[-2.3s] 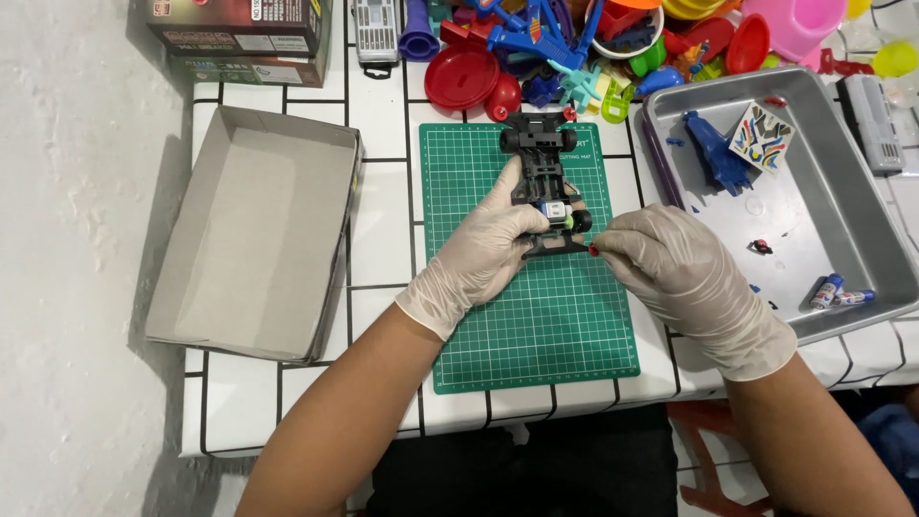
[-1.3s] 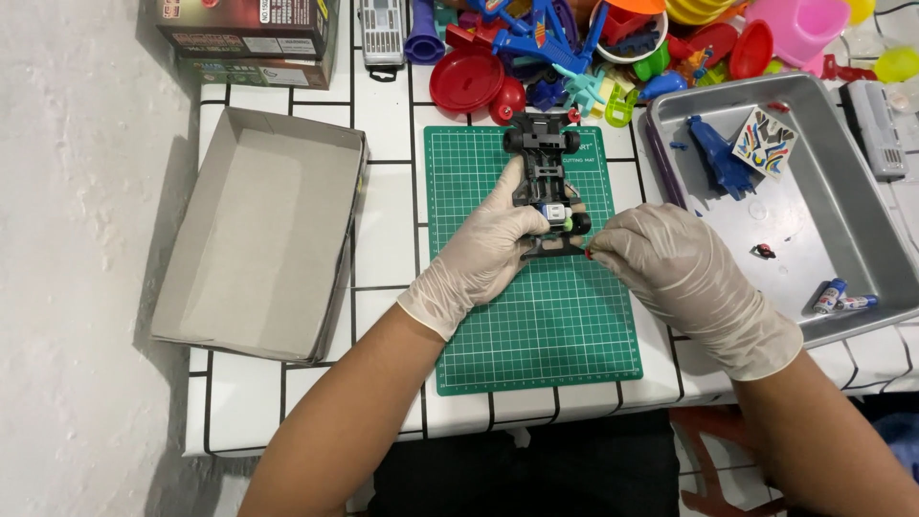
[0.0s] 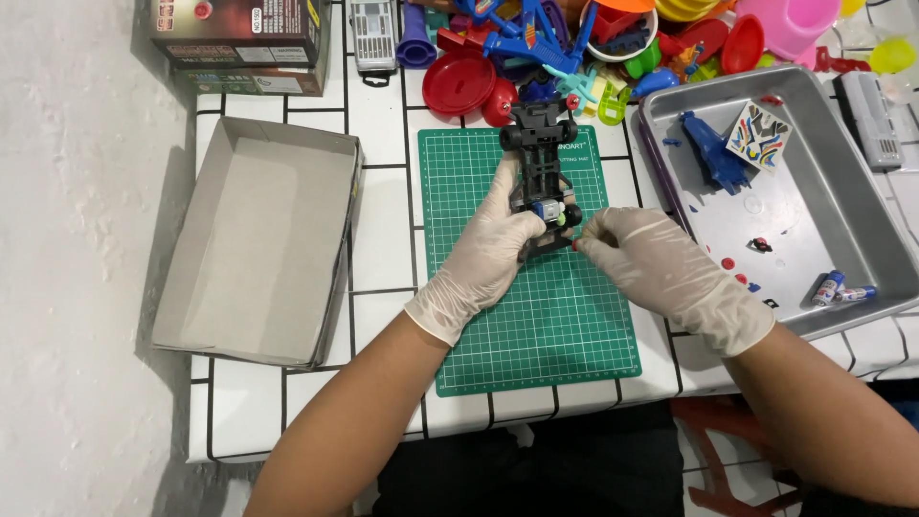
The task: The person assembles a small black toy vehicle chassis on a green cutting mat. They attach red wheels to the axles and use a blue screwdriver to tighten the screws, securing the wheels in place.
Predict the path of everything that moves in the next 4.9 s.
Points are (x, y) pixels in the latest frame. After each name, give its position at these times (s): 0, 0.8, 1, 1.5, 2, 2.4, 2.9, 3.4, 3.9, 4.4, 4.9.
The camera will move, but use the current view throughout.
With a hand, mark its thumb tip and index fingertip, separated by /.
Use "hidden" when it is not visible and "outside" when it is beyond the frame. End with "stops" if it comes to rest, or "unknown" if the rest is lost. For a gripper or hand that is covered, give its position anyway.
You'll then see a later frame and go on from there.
black toy car chassis: (540, 178) (519, 174) stops
small red roller wheel: (576, 246) (578, 233) (570, 234) (593, 194) (594, 174) (589, 160) (598, 166) (599, 169) (601, 170) (600, 175) (600, 166)
small red roller wheel: hidden (707, 249) (707, 249) (707, 249) (707, 249) (707, 249) (707, 249) (715, 250) (726, 239) (738, 226) (639, 220)
left hand: (546, 225)/(525, 139) (531, 189)/(524, 143) (516, 191)/(510, 155) (527, 189)/(518, 151) (528, 192)/(523, 159) (527, 190)/(526, 165) (544, 192)/(531, 171) (546, 191)/(536, 169) (544, 190)/(533, 169) (536, 195)/(533, 173) (547, 197)/(529, 168)
right hand: (588, 252)/(589, 258) (594, 284)/(610, 224) (657, 294)/(670, 246) (759, 284)/(757, 261) (780, 286)/(779, 266) (830, 280)/(849, 245) (718, 255)/(706, 237) (732, 259)/(720, 237) (713, 250)/(710, 240) (751, 227)/(741, 221) (648, 223)/(650, 218)

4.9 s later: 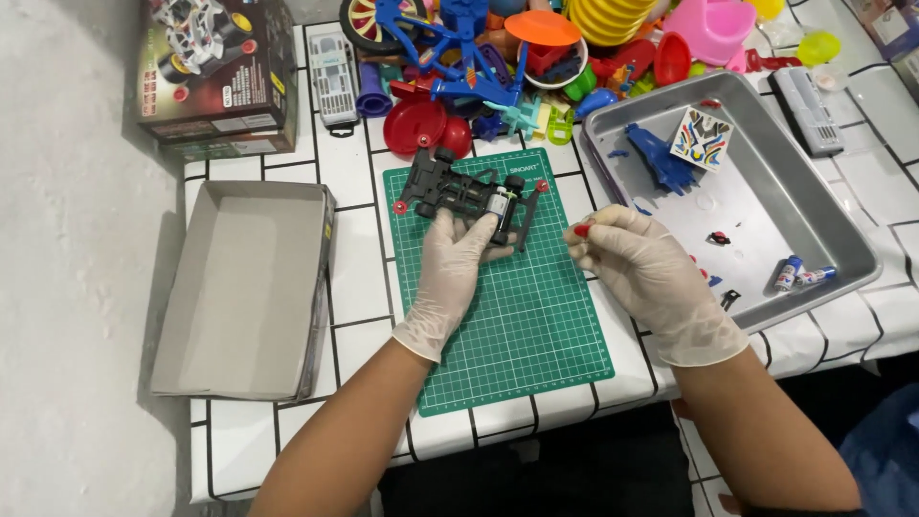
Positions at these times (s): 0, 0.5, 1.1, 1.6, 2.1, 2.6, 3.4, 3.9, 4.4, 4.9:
black toy car chassis: (467, 197) (464, 197) (467, 198) (465, 197) (463, 195) (462, 196) (481, 200) stops
small red roller wheel: (541, 185) (537, 180) (540, 181) (541, 181) (538, 179) (538, 177) (556, 188) (554, 190) (546, 208) (540, 209)
small red roller wheel: (582, 230) (532, 250) (524, 251) (523, 251) (524, 247) (525, 247) (536, 255) (537, 257) (531, 267) (528, 267)
left hand: (496, 218)/(480, 195) (501, 215)/(485, 204) (503, 218)/(489, 215) (498, 218)/(485, 213) (496, 215)/(484, 209) (492, 215)/(480, 214) (504, 223)/(497, 213) (507, 224)/(495, 224) (514, 232)/(494, 215) (514, 231)/(487, 208)
right hand: (589, 231)/(589, 227) (525, 258)/(527, 234) (518, 257)/(521, 238) (518, 255)/(519, 238) (519, 256)/(525, 231) (580, 257)/(585, 231) (744, 228)/(740, 224) (708, 218)/(709, 211) (539, 269)/(541, 260) (536, 268)/(534, 261)

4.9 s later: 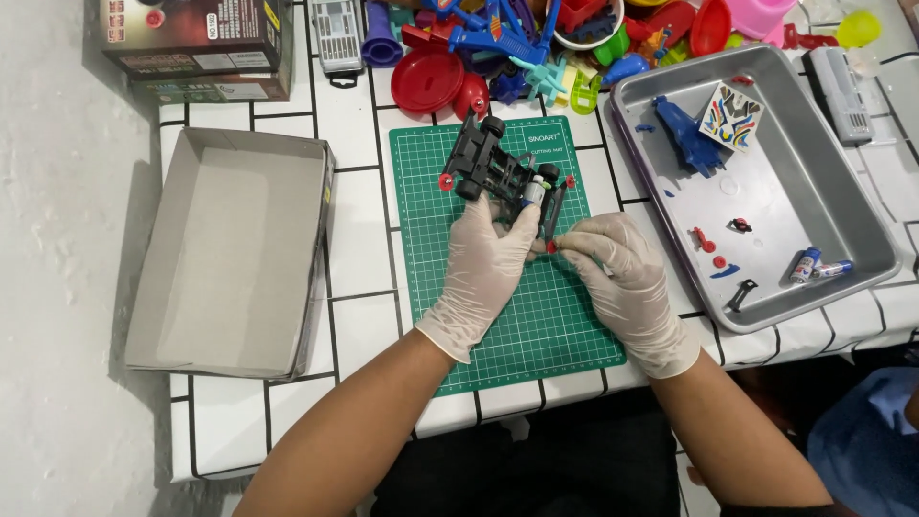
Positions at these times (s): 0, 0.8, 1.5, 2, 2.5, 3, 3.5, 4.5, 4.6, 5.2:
small red roller wheel: (569, 182) (568, 182) (569, 179) (570, 180) (573, 179) (570, 182) (569, 184) (592, 207) (590, 205) (577, 231)
small red roller wheel: (551, 246) (549, 246) (549, 245) (549, 247) (550, 247) (548, 248) (548, 250) (530, 257) (523, 253) (503, 255)
left hand: (540, 205)/(508, 177) (539, 205)/(510, 177) (539, 207)/(509, 171) (541, 207)/(512, 173) (535, 214)/(509, 178) (537, 211)/(505, 166) (538, 213)/(502, 164) (535, 193)/(529, 161) (527, 191)/(523, 157) (523, 196)/(530, 172)
right hand: (560, 247)/(560, 240) (556, 244)/(555, 239) (552, 250)/(556, 233) (558, 244)/(557, 240) (553, 243)/(559, 241) (559, 250)/(562, 241) (555, 245)/(557, 242) (782, 266)/(781, 242) (835, 282)/(828, 256) (759, 263)/(749, 228)

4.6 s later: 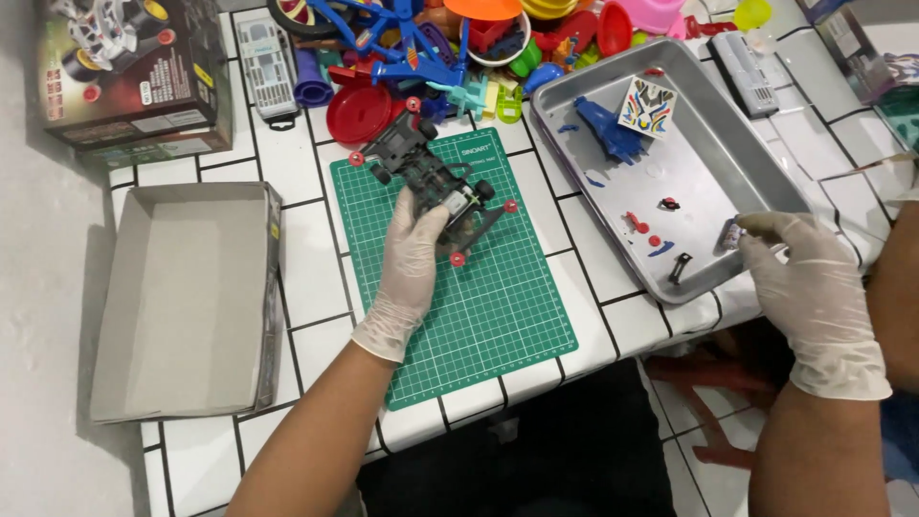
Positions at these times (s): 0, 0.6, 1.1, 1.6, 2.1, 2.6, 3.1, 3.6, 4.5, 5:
black toy car chassis: (429, 177) (447, 184) (451, 185) (462, 191) (469, 188) (469, 188) (470, 190) (471, 192) stops
small red roller wheel: (511, 205) (507, 231) (513, 232) (516, 237) (520, 241) (520, 242) (521, 243) (523, 244) stops
blue toy car body shell: (609, 129) (609, 129) (624, 126) (642, 135) stops
left hand: (450, 200)/(444, 171) (449, 206)/(456, 183) (462, 207)/(459, 176) (463, 211)/(467, 186) (468, 211)/(474, 188) (466, 210)/(474, 190) (469, 210)/(478, 188) (473, 209)/(480, 188) (471, 212)/(481, 193) (479, 211)/(487, 191)
right hand: (751, 244)/(743, 221) (681, 237)/(665, 206) (638, 195)/(632, 167) (703, 221)/(696, 182) (885, 206)/(895, 218) (898, 246)/outside (873, 212)/outside (793, 177)/(801, 179) (840, 183)/(901, 142) outside

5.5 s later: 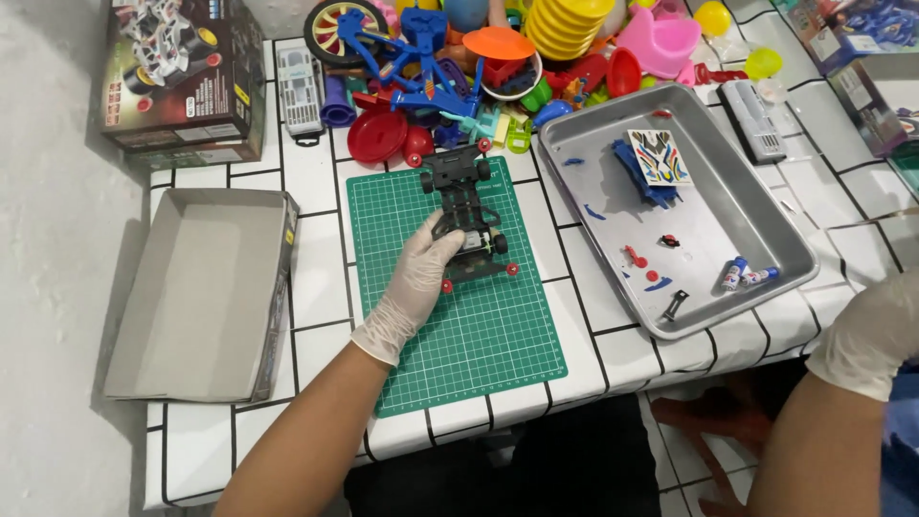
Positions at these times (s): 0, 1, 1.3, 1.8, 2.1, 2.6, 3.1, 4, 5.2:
black toy car chassis: (465, 213) (450, 239) (452, 242) (456, 246) stops
small red roller wheel: (513, 269) (492, 277) (488, 276) (487, 275) (491, 277) (490, 278) (489, 278) (490, 281) hidden
small red roller wheel: (447, 286) (444, 307) (441, 308) stops
blue screwdriver: hidden (518, 186) (528, 193) (525, 209) (525, 209) (526, 209) (524, 217) (496, 244) (474, 255)
left hand: (461, 232)/(470, 208) (466, 222)/(461, 206) (460, 233)/(448, 181) (466, 233)/(460, 189) (469, 231)/(471, 217) (468, 233)/(469, 219) (472, 229)/(472, 220) (477, 233)/(474, 222) (477, 234)/(474, 210)
right hand: (907, 284)/(916, 269) (507, 186)/(521, 169) (517, 191)/(541, 169) (513, 204)/(537, 203) (514, 202)/(535, 205) (513, 202)/(536, 205) (505, 209)/(532, 210) (478, 251)/(516, 223) (464, 256)/(484, 249)

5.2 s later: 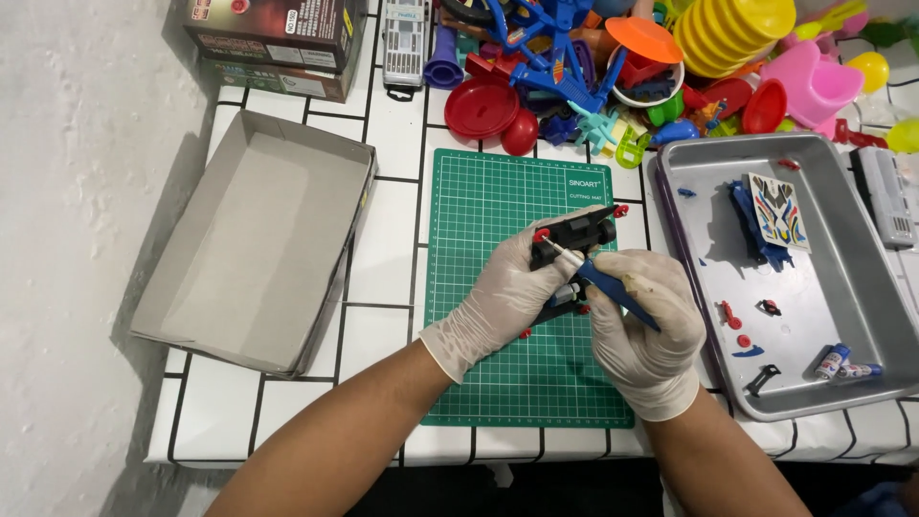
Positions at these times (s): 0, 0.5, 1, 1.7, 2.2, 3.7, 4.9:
black toy car chassis: (569, 258) (570, 260) (548, 245) (486, 207) stops
small red roller wheel: hidden hidden (575, 296) (547, 247) (546, 246) (538, 253) (539, 253)
small red roller wheel: (526, 333) (528, 337) (518, 320) (499, 288) stops
blue screwdriver: (606, 284) (607, 287) (630, 275) (555, 279) (542, 280) (589, 231) (588, 230)
left hand: (596, 254)/(594, 225) (603, 250)/(600, 219) (570, 224)/(570, 213) (484, 172)/(478, 168) (484, 169)/(477, 165) (490, 173)/(486, 173) (491, 175)/(487, 170)
right hand: (590, 281)/(625, 281) (583, 277)/(621, 289) (610, 272)/(686, 245) (548, 287)/(568, 236) (535, 287)/(547, 244) (591, 226)/(602, 195) (587, 229)/(599, 195)

